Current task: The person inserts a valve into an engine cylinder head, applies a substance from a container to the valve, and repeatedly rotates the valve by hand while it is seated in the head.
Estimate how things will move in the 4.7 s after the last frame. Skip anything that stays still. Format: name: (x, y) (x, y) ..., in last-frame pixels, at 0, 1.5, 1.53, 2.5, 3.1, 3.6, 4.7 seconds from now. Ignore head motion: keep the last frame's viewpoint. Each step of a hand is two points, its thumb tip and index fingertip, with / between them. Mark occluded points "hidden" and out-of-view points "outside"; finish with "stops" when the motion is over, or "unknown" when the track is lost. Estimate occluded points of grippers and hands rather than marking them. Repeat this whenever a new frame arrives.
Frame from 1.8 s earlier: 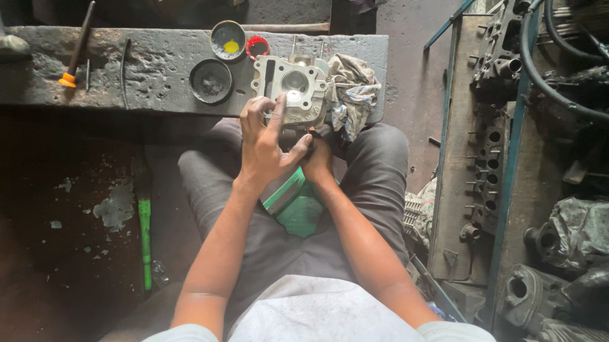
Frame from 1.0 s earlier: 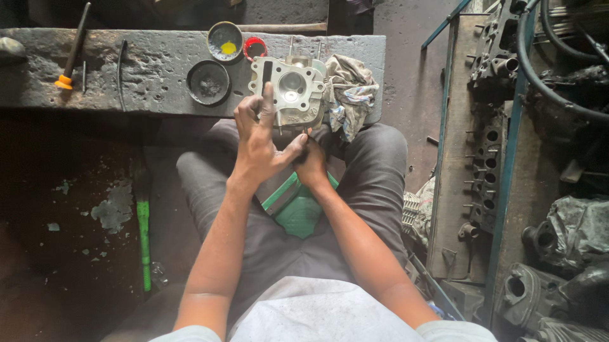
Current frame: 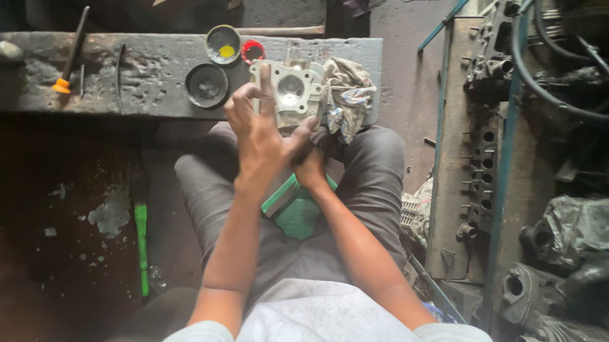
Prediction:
left hand: (312, 123)/(263, 70) (287, 147)/(289, 144) (288, 147)/(288, 142) (294, 152)/(281, 139) (282, 148)/(292, 152) (281, 143)/(286, 151) (282, 156)/(294, 150)
right hand: (292, 154)/(292, 145) (286, 165)/(284, 152) (286, 166)/(286, 155) (317, 136)/(315, 134) (290, 144)/(291, 143) (267, 167)/(269, 164) (298, 127)/(300, 128)

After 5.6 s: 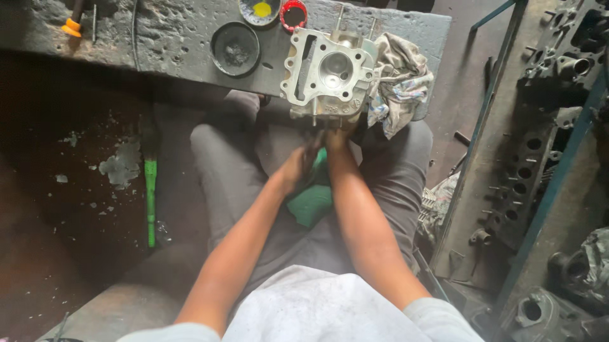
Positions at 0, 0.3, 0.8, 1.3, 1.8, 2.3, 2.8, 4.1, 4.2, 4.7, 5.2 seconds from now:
left hand: (307, 146)/(319, 141) (309, 147)/(322, 141) (311, 143)/(324, 137) (312, 138)/(322, 136) (310, 124)/(320, 130) (310, 120)/(321, 124) (311, 124)/(316, 124) (266, 53)/(251, 21) (268, 46)/(258, 18) (271, 40)/(261, 23) (270, 42)/(260, 25)
right hand: (324, 115)/(325, 115) (326, 117)/(327, 117) (335, 114)/(336, 114) (326, 119)/(328, 119) (302, 139)/(305, 138) (295, 149)/(298, 148) (295, 143)/(298, 143) (341, 149)/(343, 138) (348, 149)/(350, 139) (342, 142)/(341, 137) (339, 140)/(342, 132)

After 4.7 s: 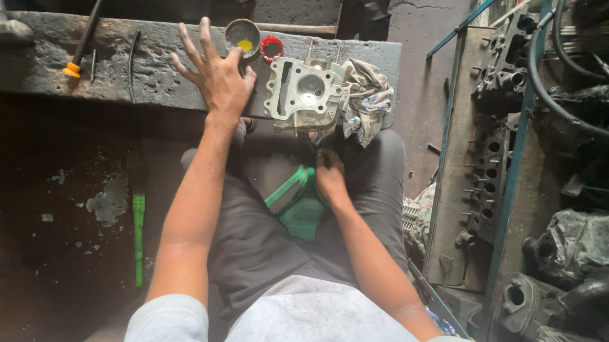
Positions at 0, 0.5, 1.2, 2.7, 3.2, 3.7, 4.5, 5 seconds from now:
left hand: (251, 70)/(242, 57) (251, 72)/(241, 59) (282, 124)/(278, 85) (329, 150)/(301, 112) (368, 128)/(367, 105) (314, 167)/(303, 158) (306, 149)/(298, 140) (301, 155)/(304, 149)
right hand: (320, 156)/(320, 152) (318, 153)/(320, 147) (305, 155)/(311, 148) (304, 153)/(306, 141) (297, 152)/(308, 146) (310, 156)/(311, 147) (302, 161)/(307, 154) (318, 138)/(314, 135)

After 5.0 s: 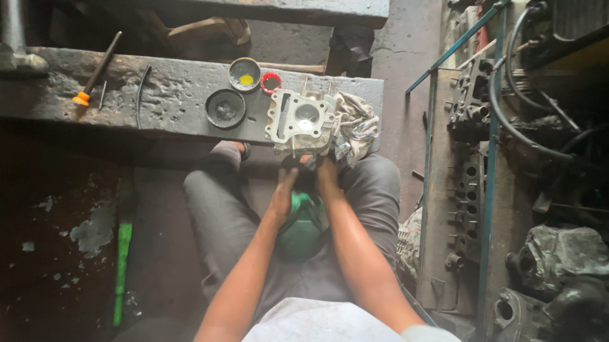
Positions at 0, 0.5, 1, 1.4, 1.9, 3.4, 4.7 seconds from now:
left hand: (300, 173)/(302, 168) (293, 166)/(299, 167) (289, 168)/(296, 177) (287, 167)/(298, 179) (289, 174)/(297, 178) stops
right hand: (314, 159)/(310, 157) (302, 158)/(302, 157) (286, 168)/(288, 166) (292, 155)/(296, 154) (291, 161)/(294, 162) (300, 156)/(303, 156) (295, 158)/(298, 157)

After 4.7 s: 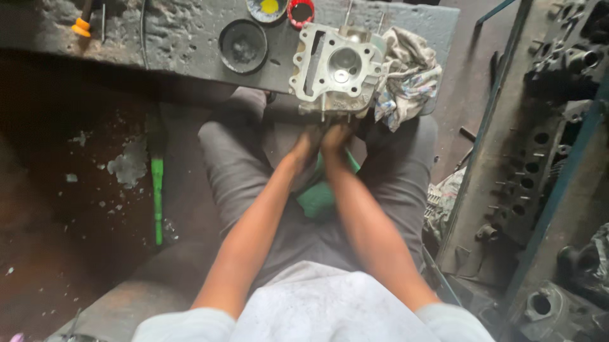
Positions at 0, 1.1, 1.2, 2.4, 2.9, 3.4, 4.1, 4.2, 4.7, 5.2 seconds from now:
left hand: (317, 136)/(326, 130) (318, 140)/(332, 140) (319, 145)/(334, 145) (280, 40)/(270, 14) (280, 40)/(271, 23) (296, 81)/(291, 40) (347, 137)/(347, 88) (352, 138)/(350, 88) (348, 141)/(336, 82) (344, 141)/(338, 85)
right hand: (327, 115)/(330, 112) (336, 106)/(338, 103) (341, 103)/(343, 100) (362, 136)/(359, 132) (343, 128)/(347, 121) (327, 136)/(333, 127) (332, 135)/(330, 132) (328, 137)/(327, 133) (326, 139)/(335, 120) (328, 135)/(338, 124)

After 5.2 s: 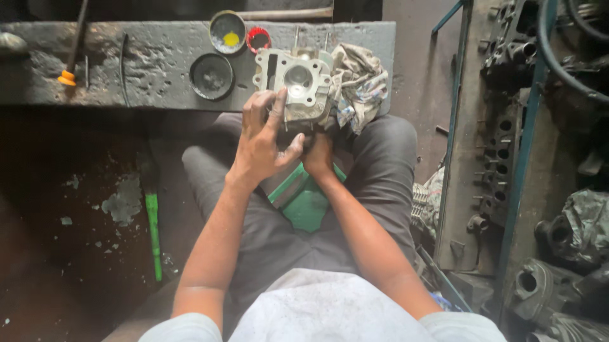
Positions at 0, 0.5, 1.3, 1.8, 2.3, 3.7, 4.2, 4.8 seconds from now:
left hand: (300, 138)/(282, 88) (304, 142)/(291, 91) (365, 121)/(361, 101) (318, 157)/(308, 148) (306, 140)/(301, 140) (291, 137)/(302, 139) (296, 152)/(305, 144) (291, 140)/(300, 138)
right hand: (298, 142)/(305, 131) (299, 143)/(297, 136) (291, 144)/(301, 136) (305, 138)/(306, 133) (298, 154)/(300, 146) (294, 156)/(303, 146) (310, 135)/(317, 129) (299, 149)/(306, 141)

